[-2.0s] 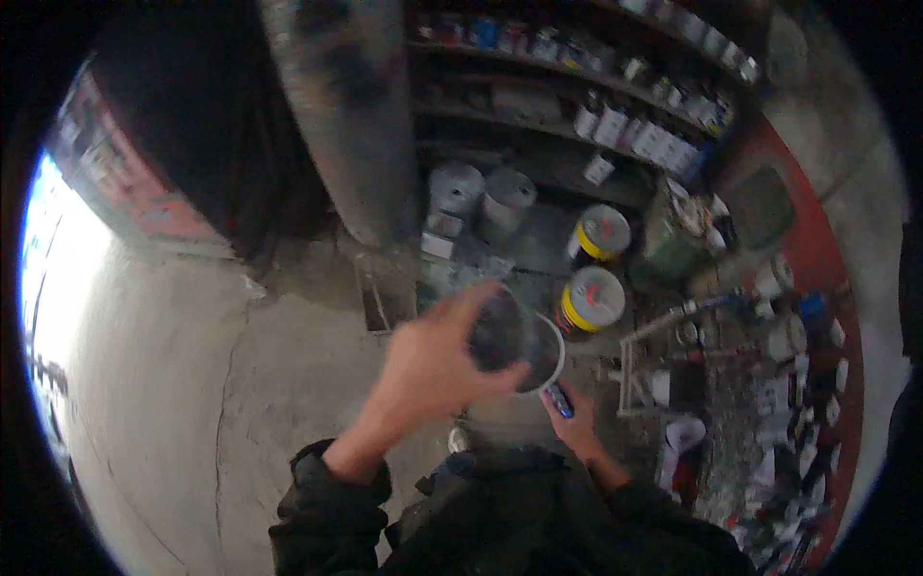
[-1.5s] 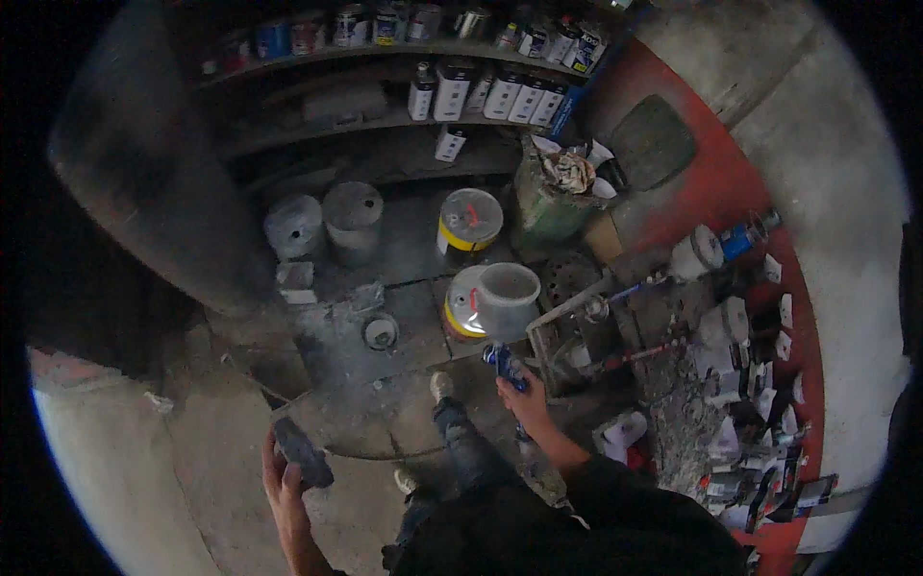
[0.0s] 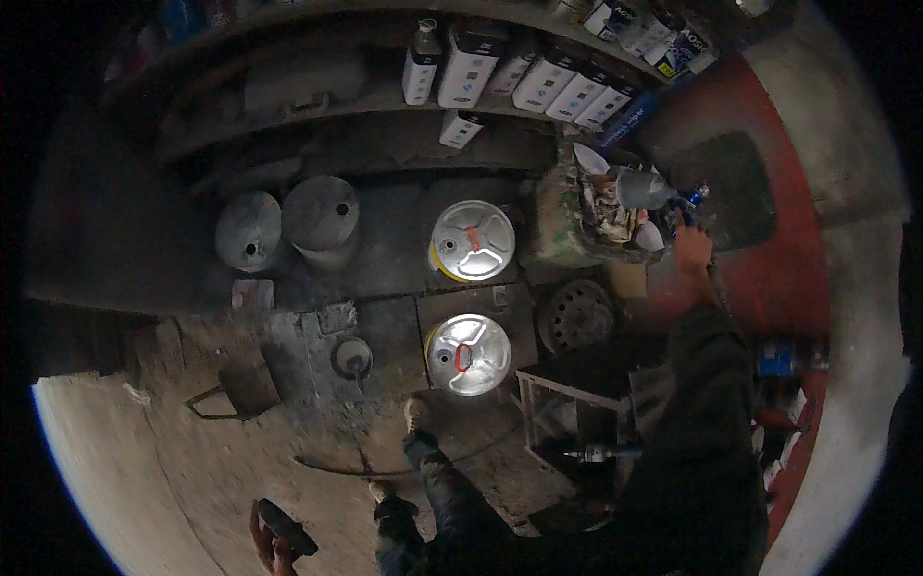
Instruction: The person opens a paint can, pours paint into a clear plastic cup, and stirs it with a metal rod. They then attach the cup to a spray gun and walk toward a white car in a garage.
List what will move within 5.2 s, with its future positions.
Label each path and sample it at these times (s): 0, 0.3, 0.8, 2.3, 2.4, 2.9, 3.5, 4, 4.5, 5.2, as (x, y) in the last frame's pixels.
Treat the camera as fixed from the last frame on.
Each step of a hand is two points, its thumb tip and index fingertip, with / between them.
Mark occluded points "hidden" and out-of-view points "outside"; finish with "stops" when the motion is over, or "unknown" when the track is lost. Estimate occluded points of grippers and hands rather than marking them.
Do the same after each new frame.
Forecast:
blue spray gun with gray cup: (663, 194) (659, 212) (661, 210) (677, 506) (669, 487) (672, 486) (665, 515) (670, 524) stops
round gray spray cup lid: (287, 527) (289, 531) (291, 535) hidden hidden hidden (811, 400) stops
white paper paint strainer: hidden hidden hidden (680, 556) (680, 556) (680, 556) (680, 556) (677, 553) (725, 568) (723, 534)
left hand: (282, 532)/(253, 504) (283, 529)/(255, 506) (275, 546)/(263, 515) (581, 554)/(577, 505) (668, 510)/(667, 465) (806, 423)/(802, 402) (813, 359)/(798, 351) (808, 443)/(803, 423) outside/(595, 572) (555, 550)/(552, 544)
right hand: (684, 232)/(682, 208) (668, 251)/(670, 232) (651, 259)/(658, 248) (635, 494)/(643, 505) (627, 481)/(632, 489) (633, 481)/(638, 489) (616, 519)/(629, 510) (651, 569)/(655, 565) outside outside

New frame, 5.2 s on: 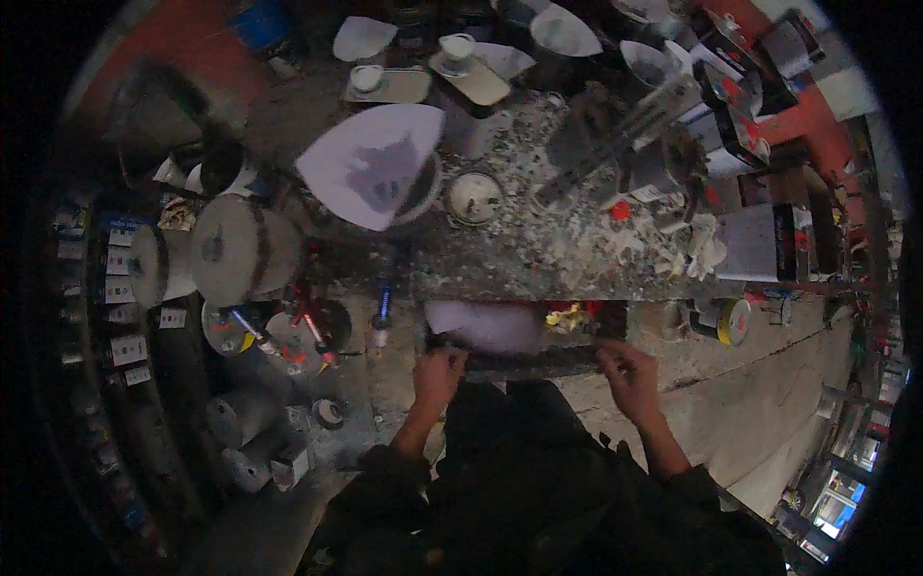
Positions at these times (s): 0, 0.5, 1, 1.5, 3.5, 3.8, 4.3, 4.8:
clear plastic cup: hidden hidden hidden (606, 328) (619, 318) (592, 352) (544, 380) (594, 344)
small metal can with red cap: (794, 47) (794, 47) (794, 47) (794, 47) (855, 119) (668, 263) (527, 258) (532, 260)
left hand: (463, 357)/(459, 354) (449, 302)/(433, 306) (502, 367)/(489, 350) (612, 347)/(605, 304) (637, 330)/(601, 305) (615, 358)/(576, 336) (570, 380)/(538, 362) (607, 336)/(587, 318)
right hand: (601, 354)/(600, 343) (637, 370)/(635, 366) (562, 344)/(566, 340) (602, 344)/(610, 330) unknown

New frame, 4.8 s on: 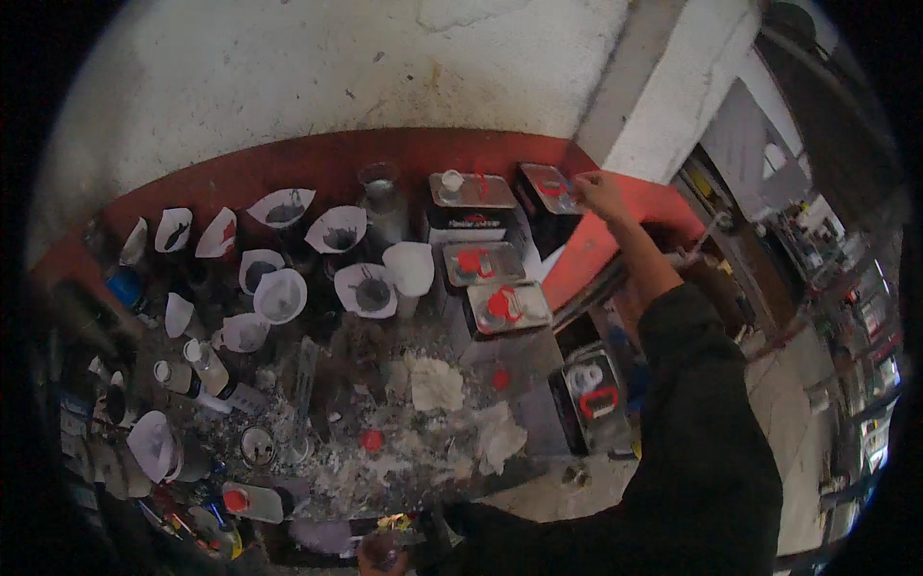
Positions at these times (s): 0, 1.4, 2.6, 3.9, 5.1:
clear plastic cup: (384, 550) (390, 560) (479, 499) (472, 505) (405, 570)
large black and white can with red handle: (549, 204) (669, 184) (445, 411) (448, 399) (446, 401)
small blue cap: hidden hidden (487, 382) (477, 327) (532, 297)
left hand: (394, 544)/(377, 529) (416, 570)/(375, 545) (484, 520)/(475, 486) (478, 509)/(466, 481) outside/(383, 549)
right hand: (564, 176)/(562, 186) (701, 5)/(709, 18) (474, 423)/(517, 391) (518, 333)/(496, 322) (510, 250)/(516, 252)

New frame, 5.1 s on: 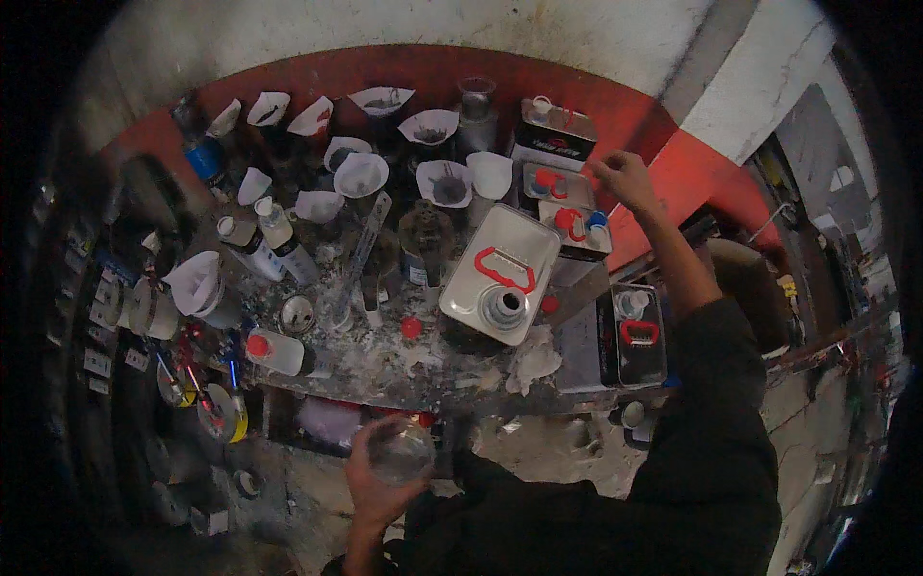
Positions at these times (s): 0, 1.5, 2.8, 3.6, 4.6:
clear plastic cup: (401, 451) (371, 507) (371, 502) stops
large black and white can with red handle: (498, 281) (379, 459) (395, 448) (400, 443) (372, 465)
left hand: (431, 470)/(388, 421) (388, 519)/(355, 489) (388, 513)/(358, 488) (388, 512)/(359, 486) (390, 517)/(366, 475)
right hand: (585, 170)/(590, 177) (345, 490)/(360, 492) (349, 491)/(363, 493) (351, 489)/(365, 490) (345, 480)/(354, 486)

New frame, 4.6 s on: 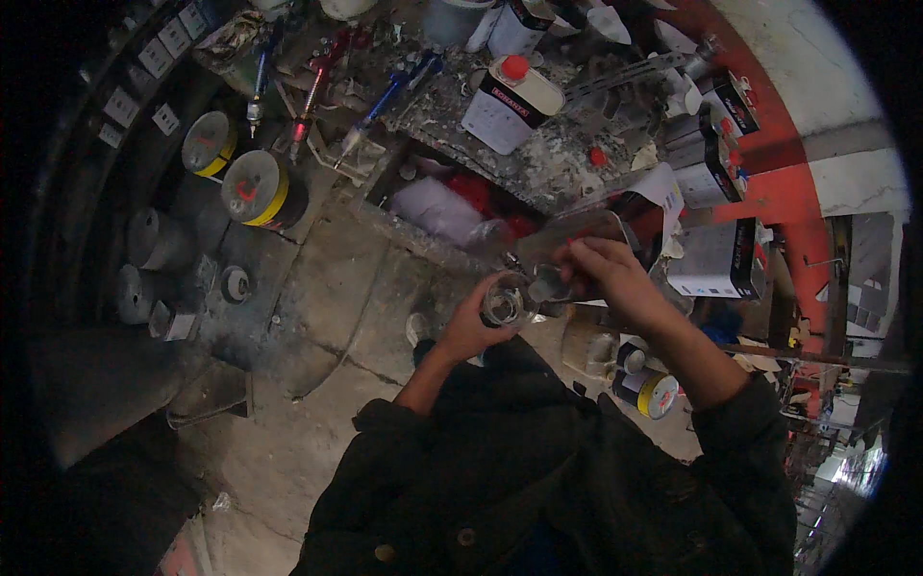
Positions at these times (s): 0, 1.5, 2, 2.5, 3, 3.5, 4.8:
clear plastic cup: (505, 304) (480, 304) (488, 298) (579, 253) (627, 201) (669, 183) (695, 174)
large black and white can with red handle: (606, 238) (586, 241) (592, 237) (685, 222) (779, 171) (838, 163) (771, 150)
left hand: (517, 331)/(506, 273) (491, 327)/(476, 279) (503, 323)/(492, 270) (578, 293)/(589, 220) (642, 239)/(624, 170) (688, 218)/(657, 154) (713, 196)/(676, 152)
right hand: (573, 243)/(556, 261) (506, 266)/(502, 278) (542, 248)/(529, 264) (701, 177)/(685, 203) (827, 145)/(818, 157) (867, 133)/(871, 151) (735, 188)/(732, 176)

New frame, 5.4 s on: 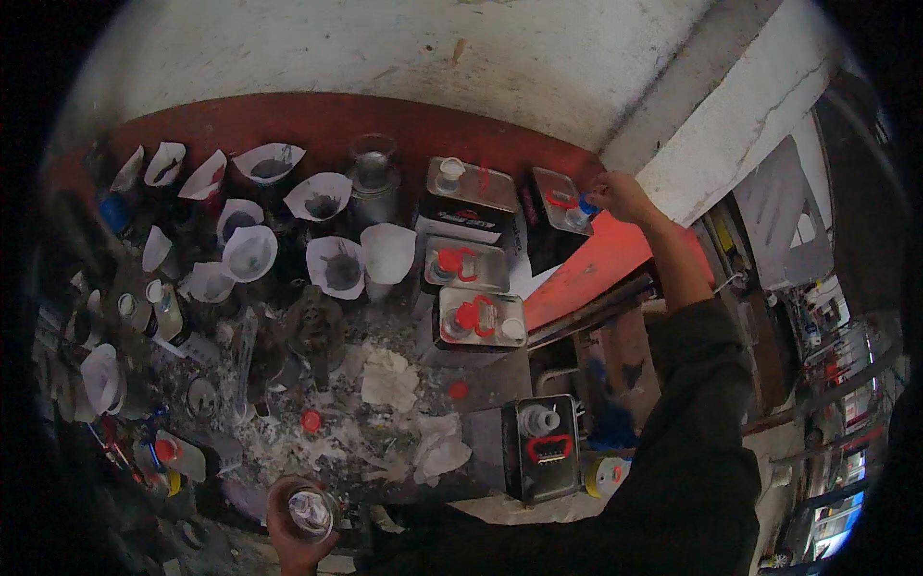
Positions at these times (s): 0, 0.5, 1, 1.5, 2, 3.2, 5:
clear plastic cup: (307, 513) (313, 509) (321, 512) (313, 513) (315, 513) (248, 519) (290, 443)
left hand: (343, 534)/(289, 475) (338, 525)/(293, 474) (350, 527)/(302, 478) (344, 528)/(295, 480) (341, 528)/(297, 477) (268, 536)/(230, 492) (310, 463)/(286, 428)
right hand: (589, 201)/(593, 190) (592, 208)/(592, 194) (592, 200)/(594, 196) (602, 208)/(589, 196) (598, 200)/(593, 190) (180, 460)/(191, 439) (393, 568)/(395, 564)

